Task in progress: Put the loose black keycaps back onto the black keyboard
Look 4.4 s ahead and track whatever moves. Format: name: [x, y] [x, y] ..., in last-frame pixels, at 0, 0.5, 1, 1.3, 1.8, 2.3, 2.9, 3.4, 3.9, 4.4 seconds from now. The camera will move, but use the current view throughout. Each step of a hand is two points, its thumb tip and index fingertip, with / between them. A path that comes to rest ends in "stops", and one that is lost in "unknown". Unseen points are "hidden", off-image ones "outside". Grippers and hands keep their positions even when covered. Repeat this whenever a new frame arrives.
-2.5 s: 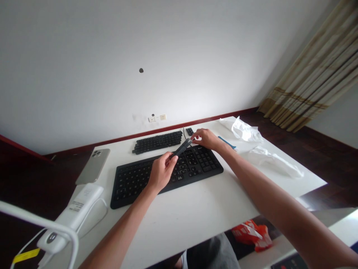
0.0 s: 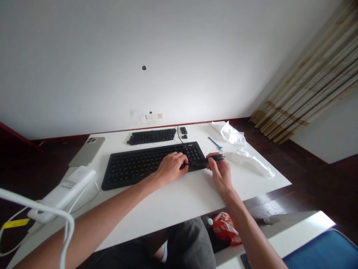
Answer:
black keycap puller tool: [211, 159] [210, 158] [205, 154] [199, 148] [203, 152] [200, 150] [198, 148] [190, 148] [193, 150] [202, 159]
right hand: [210, 157]/[207, 158] [198, 160]/[195, 159] [194, 159]/[192, 163] [189, 156]/[191, 165] [191, 157]/[191, 159] [191, 156]/[191, 157] [188, 156]/[189, 157] [186, 158]/[185, 158] [187, 154]/[189, 157] [192, 162]/[192, 161]

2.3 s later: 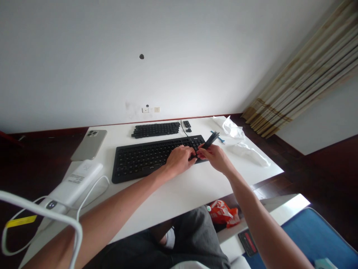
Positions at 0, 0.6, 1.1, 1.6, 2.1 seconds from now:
black keycap puller tool: [208, 143] [206, 141] [199, 142] [203, 143] [212, 151]

